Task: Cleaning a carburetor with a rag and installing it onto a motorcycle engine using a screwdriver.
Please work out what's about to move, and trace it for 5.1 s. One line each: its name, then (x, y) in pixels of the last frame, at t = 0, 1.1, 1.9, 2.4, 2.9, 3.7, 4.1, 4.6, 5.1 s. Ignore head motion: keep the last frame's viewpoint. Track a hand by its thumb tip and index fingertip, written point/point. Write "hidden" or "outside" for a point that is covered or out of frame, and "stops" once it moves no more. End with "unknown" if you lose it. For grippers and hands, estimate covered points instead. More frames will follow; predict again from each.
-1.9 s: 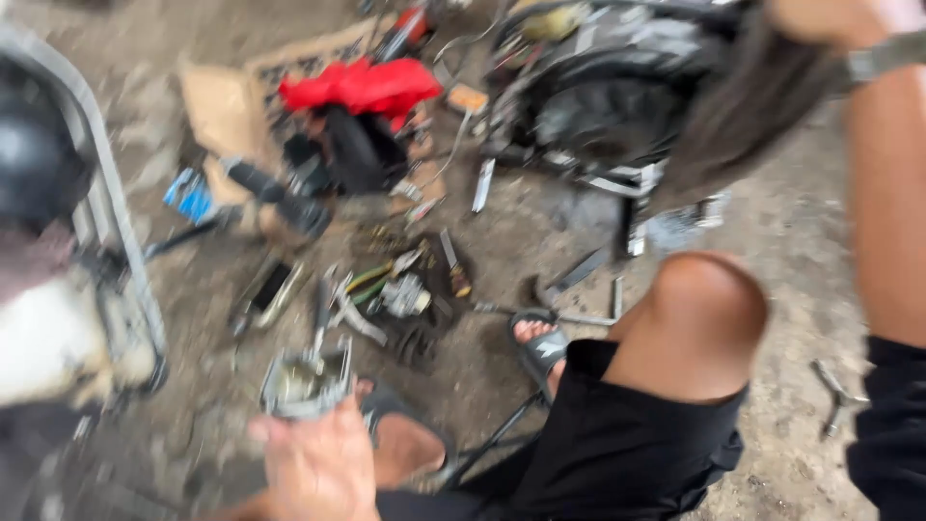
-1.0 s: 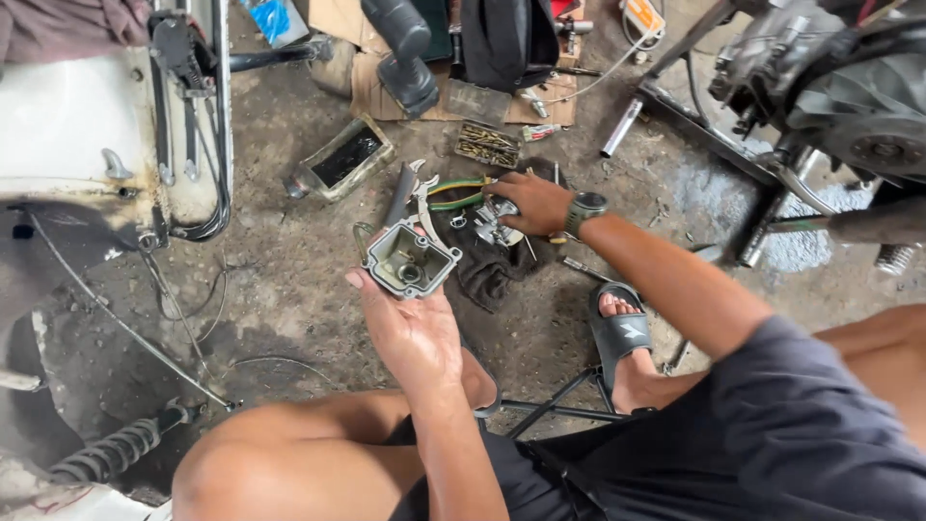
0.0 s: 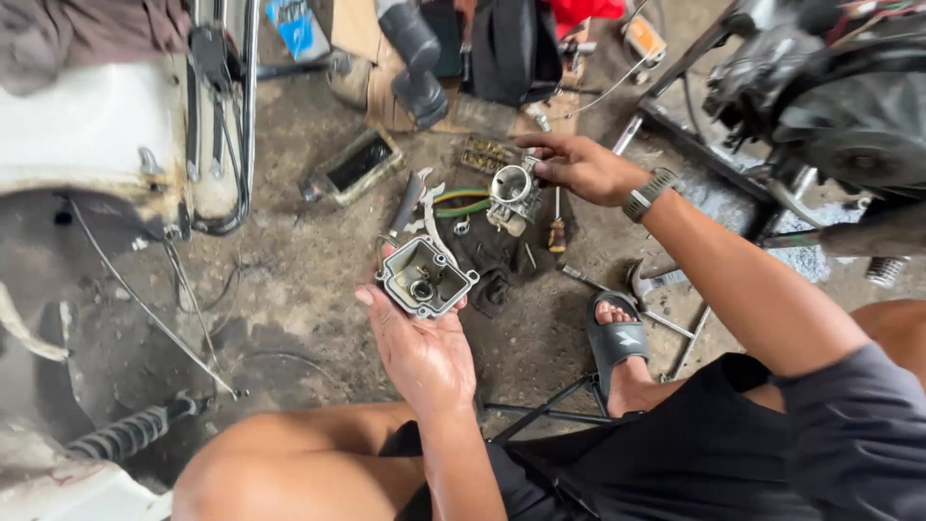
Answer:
metal carburetor float bowl: (425, 278) (706, 321) (616, 244) (651, 247) (659, 253) (659, 258) (661, 232) (656, 222) (643, 235)
silver carburetor body: (514, 197) (775, 242) (739, 201) (758, 223) (732, 232) (733, 236) (693, 215) (670, 215) (673, 212)
left hand: (367, 293)/(392, 260) (747, 338)/(741, 257) (648, 308)/(609, 175) (689, 322)/(636, 189) (711, 310)/(662, 185) (706, 299)/(667, 192) (708, 301)/(641, 180) (703, 277)/(646, 157) (715, 299)/(628, 156)
right hand: (536, 167)/(517, 143) (878, 247)/(868, 158) (839, 203)/(820, 132) (871, 229)/(857, 140) (838, 235)/(824, 153) (822, 247)/(838, 164) (788, 224)/(765, 161) (746, 237)/(727, 183) (744, 245)/(714, 199)

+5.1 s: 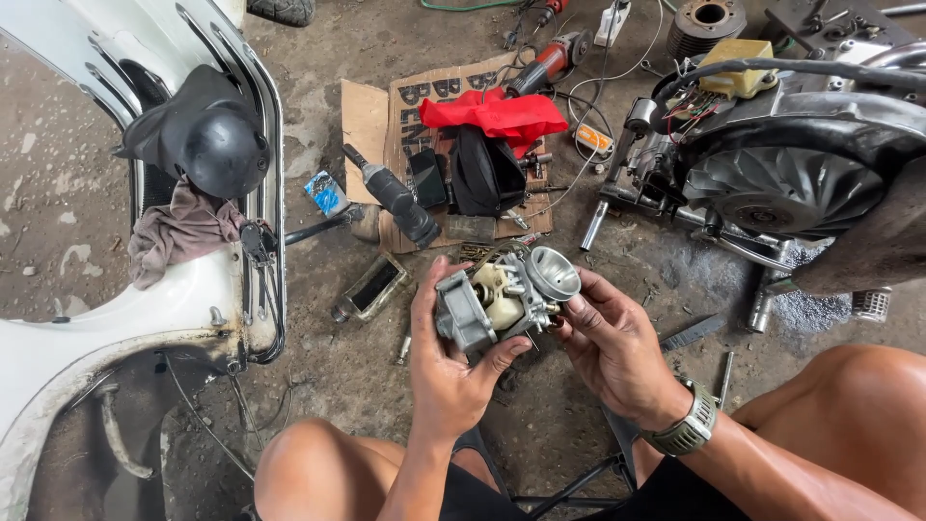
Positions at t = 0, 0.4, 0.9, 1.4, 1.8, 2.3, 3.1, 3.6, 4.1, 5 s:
metal carburetor float bowl: (463, 313) (454, 322) (451, 326) (470, 337) (465, 346) (474, 354) (519, 349) (543, 313) (580, 289) (584, 328)
silver carburetor body: (530, 287) (533, 299) (545, 306) (559, 306) (551, 316) (548, 320) (538, 305) (505, 342) (508, 357) (489, 366)
left hand: (525, 349)/(443, 265) (518, 363)/(443, 279) (513, 368)/(446, 277) (535, 375)/(464, 287) (532, 376)/(455, 295) (540, 383)/(469, 304) (525, 376)/(504, 299) (539, 376)/(492, 293) (534, 395)/(483, 307) (519, 380)/(465, 334)
right hand: (575, 304)/(557, 272) (579, 311)/(571, 264) (592, 315)/(586, 254) (598, 313)/(582, 252) (592, 319)/(583, 255) (585, 318)/(571, 258) (539, 397)/(510, 289) (554, 341)/(542, 274) (602, 317)/(574, 257) (607, 371)/(586, 290)

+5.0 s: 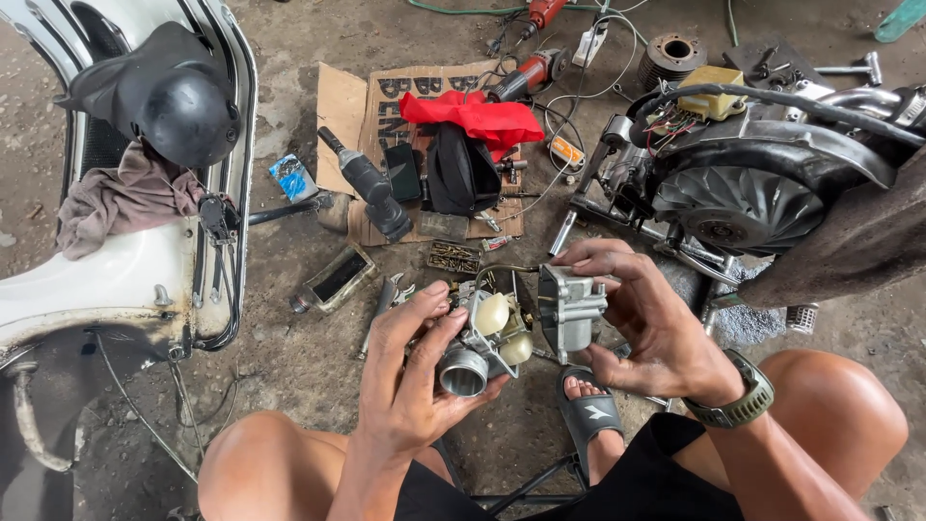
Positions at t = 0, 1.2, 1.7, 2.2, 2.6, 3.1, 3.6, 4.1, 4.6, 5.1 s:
metal carburetor float bowl: (573, 311) (543, 318) (552, 304) (565, 320) (574, 325) (580, 341) (586, 353) (585, 346) (588, 334) (604, 329)
silver carburetor body: (477, 344) (480, 334) (484, 318) (483, 326) (487, 332) (491, 340) (493, 343) (491, 340) (491, 343) (483, 342)
left hand: (504, 362)/(459, 311) (494, 362)/(479, 301) (492, 327)/(503, 312) (503, 348)/(511, 353) (508, 356)/(523, 378) (534, 400)/(447, 288) (530, 400)/(470, 317) (527, 393)/(468, 316) (525, 384)/(469, 347) (483, 363)/(458, 363)
right hand: (591, 354)/(580, 273) (570, 362)/(538, 281) (560, 352)/(554, 304) (550, 366)/(531, 277) (565, 372)/(545, 281) (565, 403)/(559, 298) (565, 414)/(572, 314) (571, 412)/(572, 309) (575, 394)/(571, 301) (612, 383)/(611, 278)

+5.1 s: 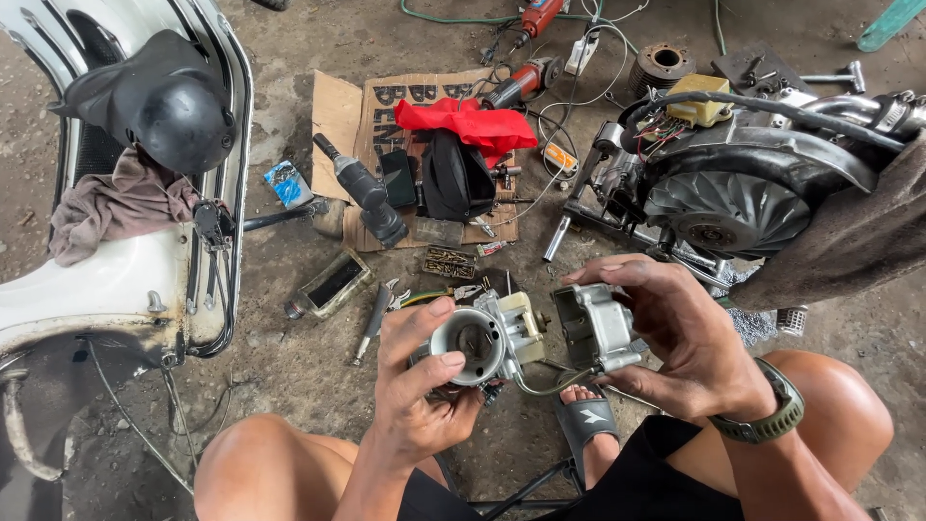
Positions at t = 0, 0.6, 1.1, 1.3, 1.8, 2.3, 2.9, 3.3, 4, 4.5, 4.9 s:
metal carburetor float bowl: (600, 329) (581, 338) (585, 337) (582, 341) (584, 337) (597, 349) (611, 316) (582, 322) (576, 340) (582, 342) (588, 341)
silver carburetor body: (482, 343) (494, 364) (491, 349) (492, 343) (495, 340) (491, 341) (480, 312) (477, 335) (499, 362) (509, 363) (513, 364)
left hand: (480, 364)/(458, 362) (498, 371)/(471, 385) (484, 365)/(488, 376) (488, 366)/(503, 381) (506, 374)/(519, 384) (508, 366)/(517, 387) (514, 362)/(484, 320) (519, 384)/(427, 298) (493, 381)/(461, 358) (507, 382)/(485, 351) (519, 384)/(485, 352)
right hand: (608, 382)/(608, 278) (582, 388)/(568, 301) (582, 397)/(575, 302) (579, 400)/(573, 300) (586, 394)/(578, 293) (615, 394)/(604, 295) (623, 372)/(623, 275) (595, 378)/(594, 268) (588, 392)/(570, 295) (582, 399)/(570, 306) (593, 398)/(575, 308)

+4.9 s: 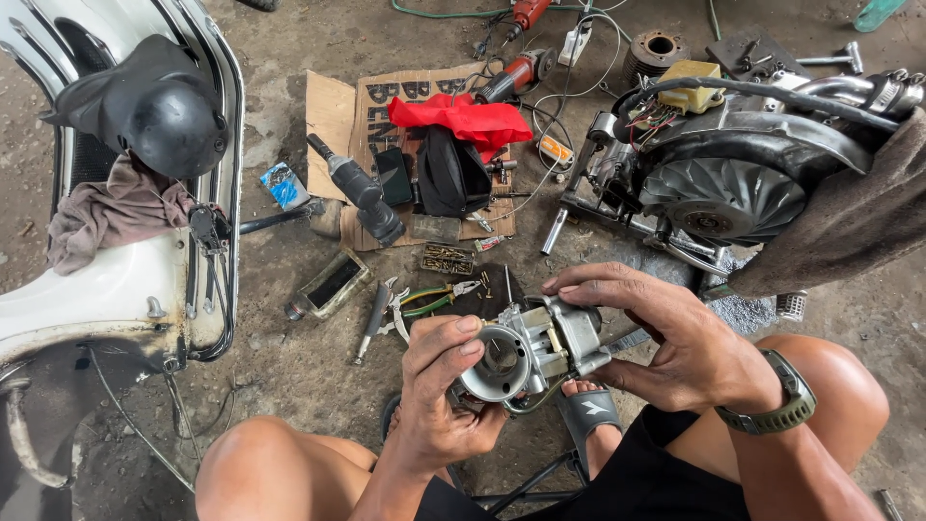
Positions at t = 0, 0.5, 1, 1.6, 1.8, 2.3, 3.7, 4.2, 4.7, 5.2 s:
metal carburetor float bowl: (579, 334) (580, 339) (573, 334) (554, 316) (553, 307) (544, 299) (533, 306) (553, 319) (556, 337) (547, 324)
silver carburetor body: (505, 359) (511, 364) (515, 360) (487, 335) (485, 327) (487, 327) (471, 325) (492, 345) (498, 363) (487, 345)
left hand: (513, 379)/(475, 348) (509, 378)/(488, 361) (521, 375)/(498, 358) (531, 380)/(460, 289) (523, 368)/(465, 286) (499, 338)/(480, 298) (521, 359)/(453, 281) (521, 395)/(469, 301) (523, 400)/(476, 326) (514, 386)/(467, 307)
right hand: (586, 391)/(564, 302) (595, 394)/(571, 305) (590, 383)/(566, 299) (559, 341)/(545, 276) (558, 315)/(538, 266) (553, 276)/(535, 271) (538, 316)/(519, 275) (569, 369)/(540, 271) (570, 384)/(539, 305) (553, 371)/(525, 287)

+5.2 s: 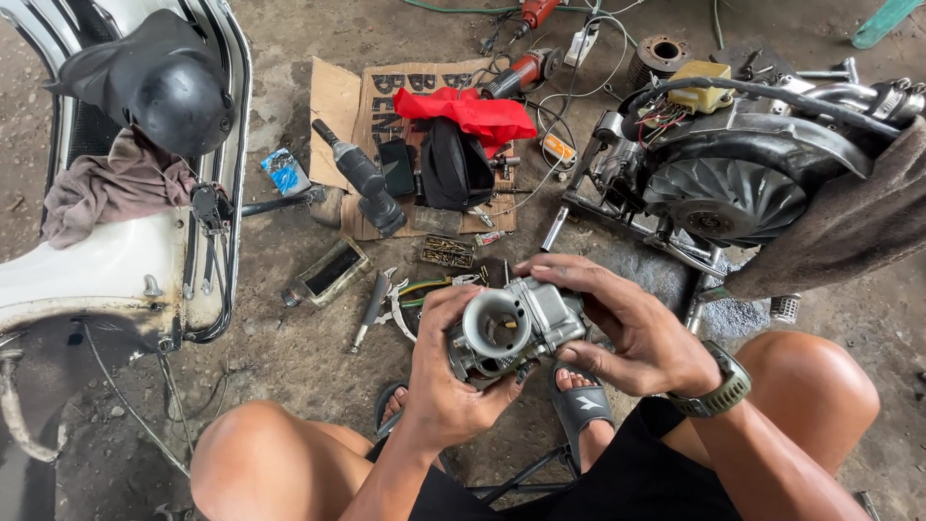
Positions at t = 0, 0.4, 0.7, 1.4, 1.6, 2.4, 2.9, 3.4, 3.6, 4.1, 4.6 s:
metal carburetor float bowl: (556, 313) (549, 305) (553, 300) (576, 294) (574, 295) (566, 297) (560, 297) (557, 297) (545, 301) (467, 318) (368, 303)
silver carburetor body: (493, 333) (497, 323) (501, 314) (518, 308) (517, 309) (513, 309) (508, 310) (506, 309) (489, 313) (421, 334) (332, 331)
left hand: (518, 375)/(476, 294) (516, 367)/(475, 287) (522, 381)/(466, 279) (515, 353)/(484, 295) (515, 350)/(483, 302) (508, 343)/(485, 310) (502, 347)/(481, 314) (495, 344)/(476, 316) (498, 359)/(465, 294) (467, 372)/(424, 297) (390, 342)/(319, 280)
right hand: (560, 359)/(535, 276) (534, 363)/(530, 263) (542, 352)/(532, 260) (550, 345)/(567, 261) (550, 346)/(561, 261) (543, 348)/(552, 262) (542, 348)/(545, 263) (542, 349)/(542, 264) (528, 351)/(526, 269) (478, 370)/(444, 279) (415, 345)/(345, 260)

